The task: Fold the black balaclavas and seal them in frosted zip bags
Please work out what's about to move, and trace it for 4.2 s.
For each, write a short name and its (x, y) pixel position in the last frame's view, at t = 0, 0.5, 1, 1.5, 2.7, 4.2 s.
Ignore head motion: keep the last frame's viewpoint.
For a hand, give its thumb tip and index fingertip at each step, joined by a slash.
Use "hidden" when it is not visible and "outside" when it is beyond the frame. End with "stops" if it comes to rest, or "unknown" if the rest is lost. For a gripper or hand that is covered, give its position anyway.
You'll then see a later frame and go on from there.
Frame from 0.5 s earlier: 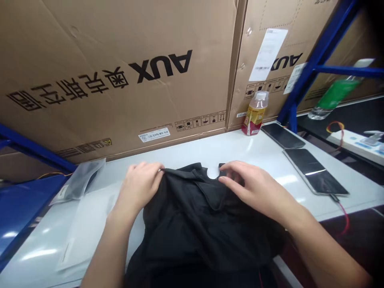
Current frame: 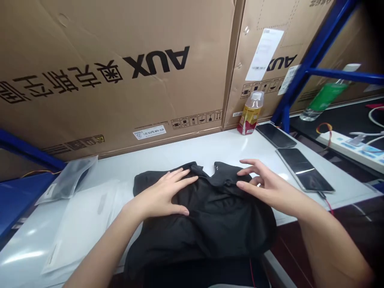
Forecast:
black balaclava: (203, 216) (203, 217) (199, 209) (202, 205) (191, 212) (193, 207)
left hand: (189, 214)/(195, 179) (190, 214)/(194, 172) (188, 235)/(181, 191) (188, 204)/(182, 176) (142, 192)/(152, 192) (152, 269)/(161, 249)
right hand: (236, 182)/(236, 170) (244, 162)/(236, 158) (211, 202)/(209, 177) (227, 176)/(225, 163) (205, 172)/(200, 175) (257, 223)/(244, 218)

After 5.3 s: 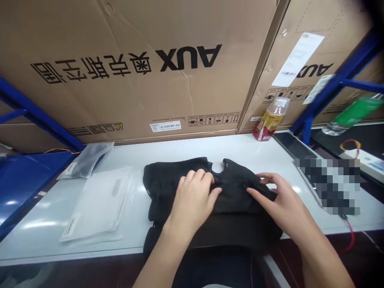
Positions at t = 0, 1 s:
black balaclava: (213, 204) (204, 202)
left hand: (217, 188)/(214, 188) (171, 215)/(179, 197)
right hand: (250, 185)/(256, 177) (218, 181)/(228, 189)

